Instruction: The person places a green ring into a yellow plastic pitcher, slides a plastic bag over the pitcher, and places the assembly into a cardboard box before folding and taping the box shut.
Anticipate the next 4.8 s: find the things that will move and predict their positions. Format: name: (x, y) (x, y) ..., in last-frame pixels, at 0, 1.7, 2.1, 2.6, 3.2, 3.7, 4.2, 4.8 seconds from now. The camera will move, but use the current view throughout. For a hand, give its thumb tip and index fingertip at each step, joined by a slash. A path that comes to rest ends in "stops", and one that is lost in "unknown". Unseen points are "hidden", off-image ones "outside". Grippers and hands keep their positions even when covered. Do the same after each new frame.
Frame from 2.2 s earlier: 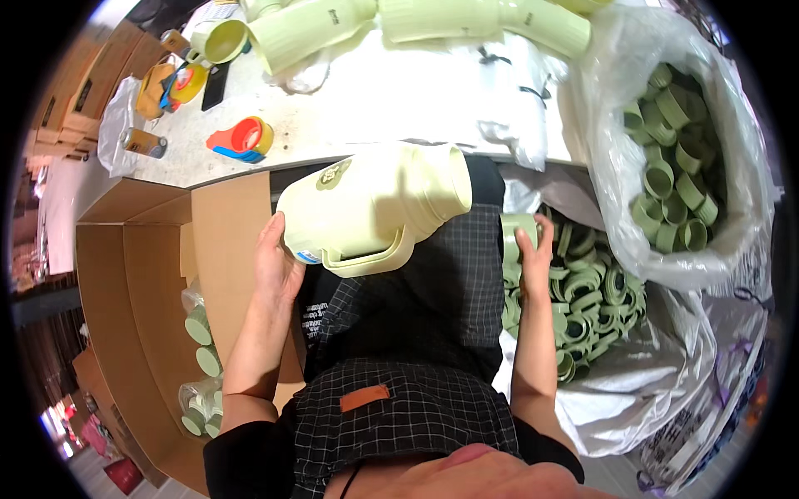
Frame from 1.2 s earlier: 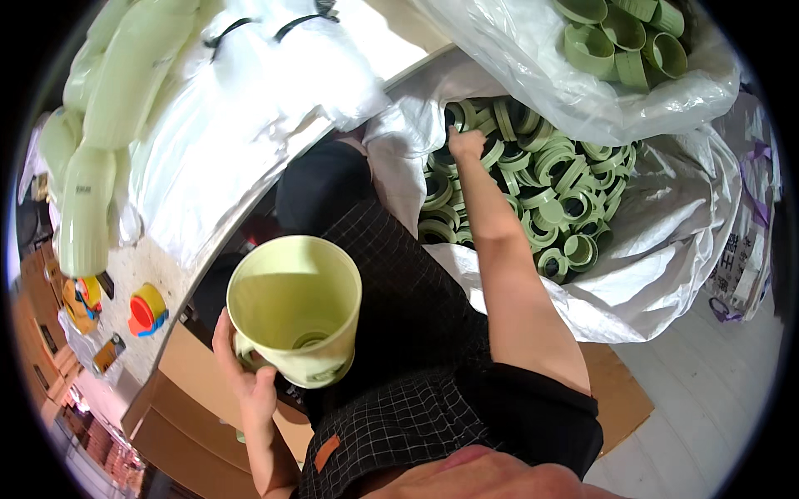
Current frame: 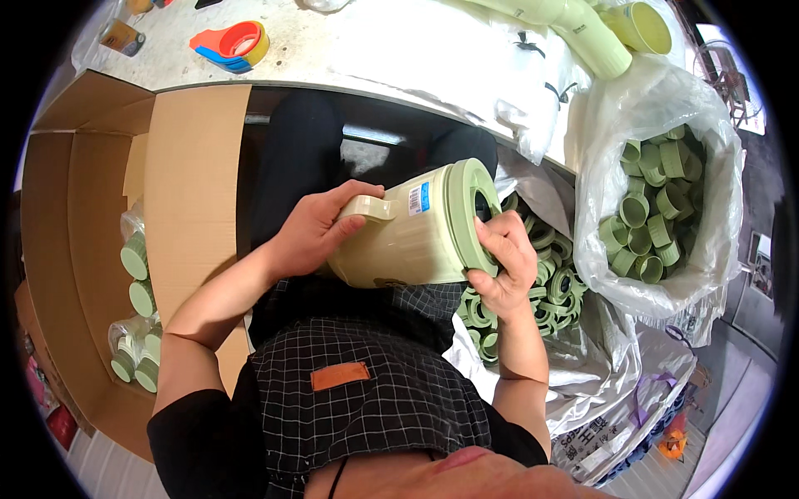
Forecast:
pale yellow plastic pitcher: (406, 231) (421, 219) (429, 216) (429, 216) (246, 147) (147, 204) hidden hidden
green plastic ring: (474, 218) (473, 222) (470, 210) (470, 210) (224, 45) hidden hidden hidden
green ribbed cap: hidden hidden hidden hidden (280, 266) (140, 187) (123, 184) (133, 146)
clear plastic bag: hidden hidden (481, 125) (482, 159) (234, 134) (141, 200) hidden hidden
left hand: (368, 216)/(379, 194) (442, 50)/(435, 52) (496, 99)/(492, 108) (440, 129)/(436, 110) (202, 246)/(180, 216) (114, 128)/(118, 124) (101, 143)/(94, 147) outside
right hand: (463, 278)/(472, 221) (482, 152)/(461, 148) (497, 133)/(506, 127) (509, 213)/(509, 210) (299, 285)/(285, 223) (319, 255)/(307, 213) (611, 186)/(613, 182) (620, 231)/(627, 226)

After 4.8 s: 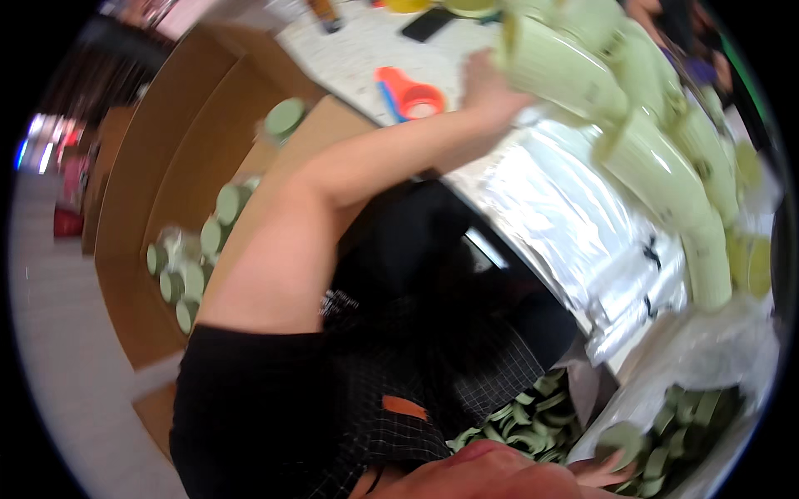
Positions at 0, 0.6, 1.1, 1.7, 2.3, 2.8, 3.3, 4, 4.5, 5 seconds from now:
pale yellow plastic pitcher: (562, 70) (482, 291) (487, 287) (481, 332) (458, 311) (461, 345) (445, 368) (464, 368) (460, 360) (466, 361)
green plastic ring: hidden hidden hidden hidden (450, 388) (512, 372) (508, 385) (525, 390) (527, 384) (538, 393)
green ribbed cap: (619, 445) (559, 409) (515, 397) hidden hidden hidden hidden hidden (383, 325) (381, 339)
left hand: (528, 98)/(502, 60) (439, 217)/(453, 208) (417, 238)/(441, 227) (470, 308)/(498, 269) (429, 313)/(440, 268) (445, 324)/(464, 310) (437, 342)/(463, 334) (433, 367)/(462, 336) (410, 400)/(450, 376) (452, 308)/(475, 269)
right hand: (621, 452)/(631, 449) (557, 426)/(602, 391) (541, 394)/(575, 364) (469, 371)/(506, 349) (452, 389)/(461, 396) (520, 384)/(536, 381) (474, 431)/(522, 397) (482, 396)/(538, 377) (512, 383)/(531, 386) (561, 392)/(564, 364)

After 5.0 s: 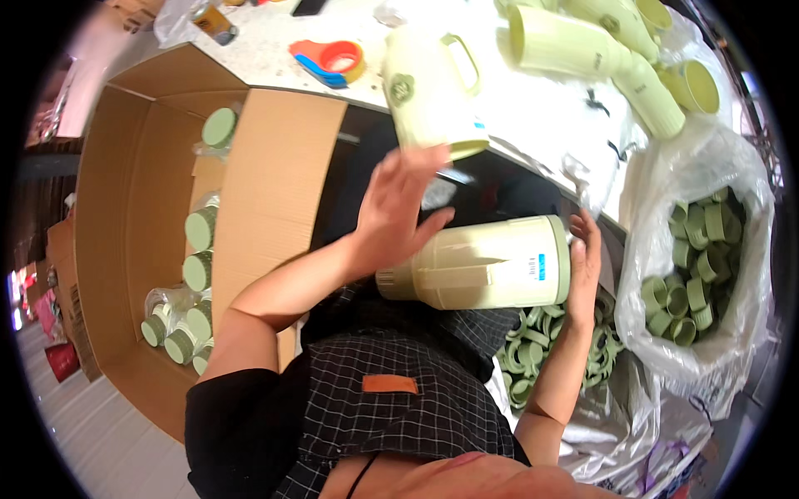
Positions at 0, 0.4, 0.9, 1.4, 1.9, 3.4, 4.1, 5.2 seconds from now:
pale yellow plastic pitcher: (481, 264) (467, 260) (456, 256) (461, 249) (461, 249) (425, 109) (202, 267) hidden
pale yellow plastic pitcher: (562, 44) (562, 44) (562, 44) (562, 44) (562, 44) (562, 44) (562, 44) (496, 92)
pale yellow plastic pitcher: (431, 90) (338, 31) outside stops
green plastic ring: (559, 259) (540, 252) (533, 242) (540, 240) (540, 240) hidden hidden hidden
green ribbed cap: (396, 281) (383, 269) (381, 259) (385, 261) (385, 261) (397, 215) (181, 277) hidden
clear plastic bag: hidden hidden hidden (538, 130) (558, 190) (406, 109) (200, 269) hidden
left hand: (445, 215)/(448, 165) (335, 63)/(341, 51) (530, 126)/(529, 120) (542, 110)/(538, 122) (543, 153)/(539, 164) (375, 170)/(370, 153) (189, 303)/(201, 306) (422, 132)/(448, 105)
right hand: (579, 242)/(567, 223) (556, 226)/(539, 201) (539, 225)/(543, 196) (542, 189)/(551, 177) (587, 212)/(590, 212) (454, 202)/(427, 189) (366, 254)/(361, 226) (563, 188)/(579, 162)

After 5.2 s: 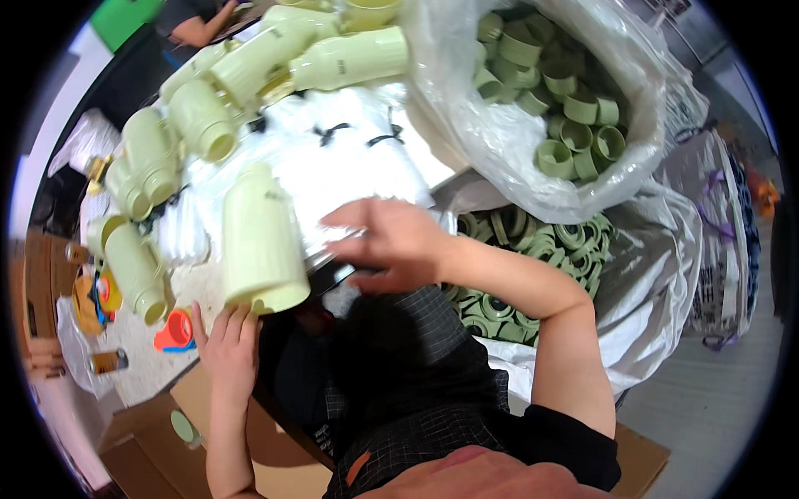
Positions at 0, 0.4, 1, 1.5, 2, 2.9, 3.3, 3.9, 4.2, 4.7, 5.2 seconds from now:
pale yellow plastic pitcher: (262, 243) (241, 254) (282, 258) (311, 336) (399, 321) (382, 347) (356, 392) (363, 379) (381, 373) (373, 343) (373, 343)
green plastic ring: hidden hidden hidden hidden hidden (480, 235) (358, 382) (382, 341) (391, 337) (393, 305) (393, 305)
green ribbed cap: (554, 158) (543, 155) (429, 295) (426, 328) (413, 386) hidden hidden (331, 421) (333, 411) (337, 396) (328, 414)
clear plastic bag: hidden hidden hidden hidden hidden hidden hidden hidden hidden (332, 222) (380, 248)
left hand: (259, 330)/(247, 302) (271, 317)/(252, 300) (234, 314)/(234, 296) (197, 379)/(215, 343) (369, 336)/(351, 292) (340, 372)/(340, 342) (337, 381)/(338, 355) (392, 403)/(373, 374) (341, 335)/(341, 327) (309, 211)/(321, 218) (319, 266)/(326, 269)
right hand: (360, 260)/(340, 236) (529, 171)/(544, 156) (430, 294)/(442, 250) (426, 311)/(406, 289) (445, 292)/(440, 288) (481, 249)/(491, 222) (423, 388)/(392, 340) (409, 297)/(397, 283) (404, 308)/(387, 275) (367, 250)/(367, 235) (428, 217)/(426, 212)

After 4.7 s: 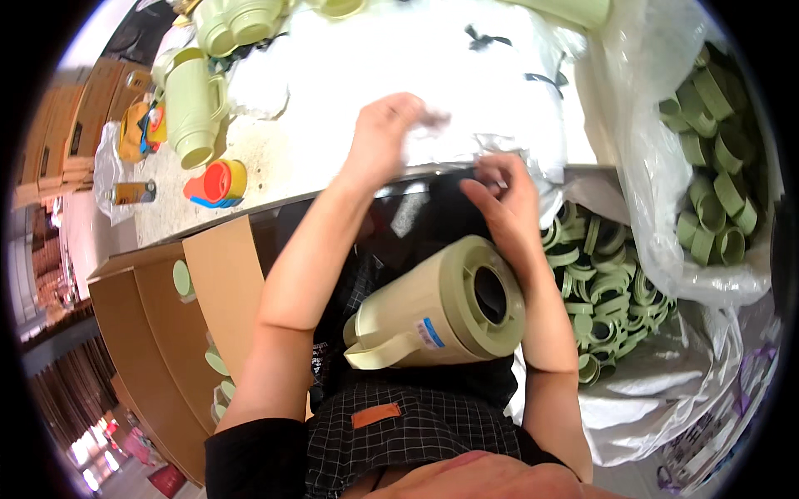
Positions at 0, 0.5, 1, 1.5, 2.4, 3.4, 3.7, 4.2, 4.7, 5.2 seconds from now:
pale yellow plastic pitcher: (427, 312) (427, 312) (374, 340) (221, 324) (219, 376) hidden hidden hidden hidden hidden
pale yellow plastic pitcher: (191, 106) (191, 106) (191, 106) (191, 106) (188, 118) (355, 300) (333, 241) (377, 304) (351, 279) (435, 275)
green plastic ring: (484, 297) (484, 297) (385, 354) hidden hidden hidden hidden hidden hidden hidden
green ribbed cap: (353, 332) (336, 344) (320, 355) (305, 365) (203, 383) hidden hidden (210, 384) stops
green ribbed cap: hidden hidden hidden hidden hidden hidden (654, 96) (486, 313) (469, 291) hidden
clear plastic bag: (443, 137) (484, 194) (408, 279) (225, 284) (224, 372) hidden hidden hidden hidden hidden
left hand: (421, 112)/(431, 125) (406, 185)/(413, 191) (370, 382)/(323, 336) (288, 361)/(261, 350) (226, 390)/(215, 388) (293, 309)/(300, 294) (249, 269)/(256, 246) (286, 259)/(311, 246) (223, 303)/(239, 270) (396, 322)/(360, 247)
right hand: (469, 189)/(476, 172) (547, 188)/(547, 180) (429, 342)/(423, 321) (334, 363)/(300, 315) (193, 157)/(228, 96) (675, 141)/(688, 137) (678, 103)/(672, 101) (515, 333)/(515, 250) (483, 290)/(457, 257) (540, 239)/(562, 244)

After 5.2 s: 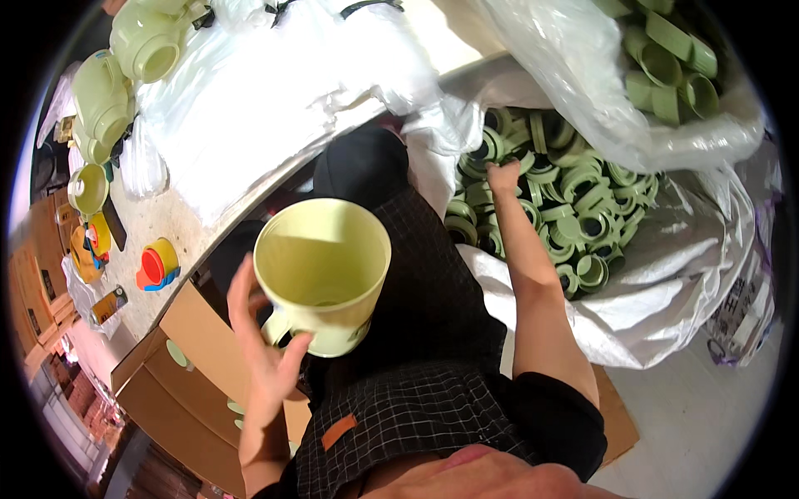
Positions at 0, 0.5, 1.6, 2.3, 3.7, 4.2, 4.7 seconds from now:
pale yellow plastic pitcher: (325, 274) (322, 278) (264, 423) (279, 371) (283, 327) (187, 424) (229, 381)
green plastic ring: hidden (504, 171) (349, 316) (380, 277) (329, 236) hidden hidden
green ribbed cap: hidden hidden hidden hidden hidden (239, 410) (225, 394)
clear plastic bag: hidden hidden hidden hidden (317, 262) (183, 413) (229, 375)
left hand: (314, 332)/(255, 276) (267, 319)/(272, 287) (348, 362)/(311, 317) (284, 292)/(265, 264) (309, 342)/(252, 327) (222, 429)/(216, 418) (245, 399)/(243, 399)
right hand: (485, 159)/(512, 155) (507, 165)/(518, 157) (349, 346)/(338, 281) (353, 275)/(346, 199) (382, 314)/(374, 301) (280, 441)/(230, 427) (316, 347)/(300, 335)

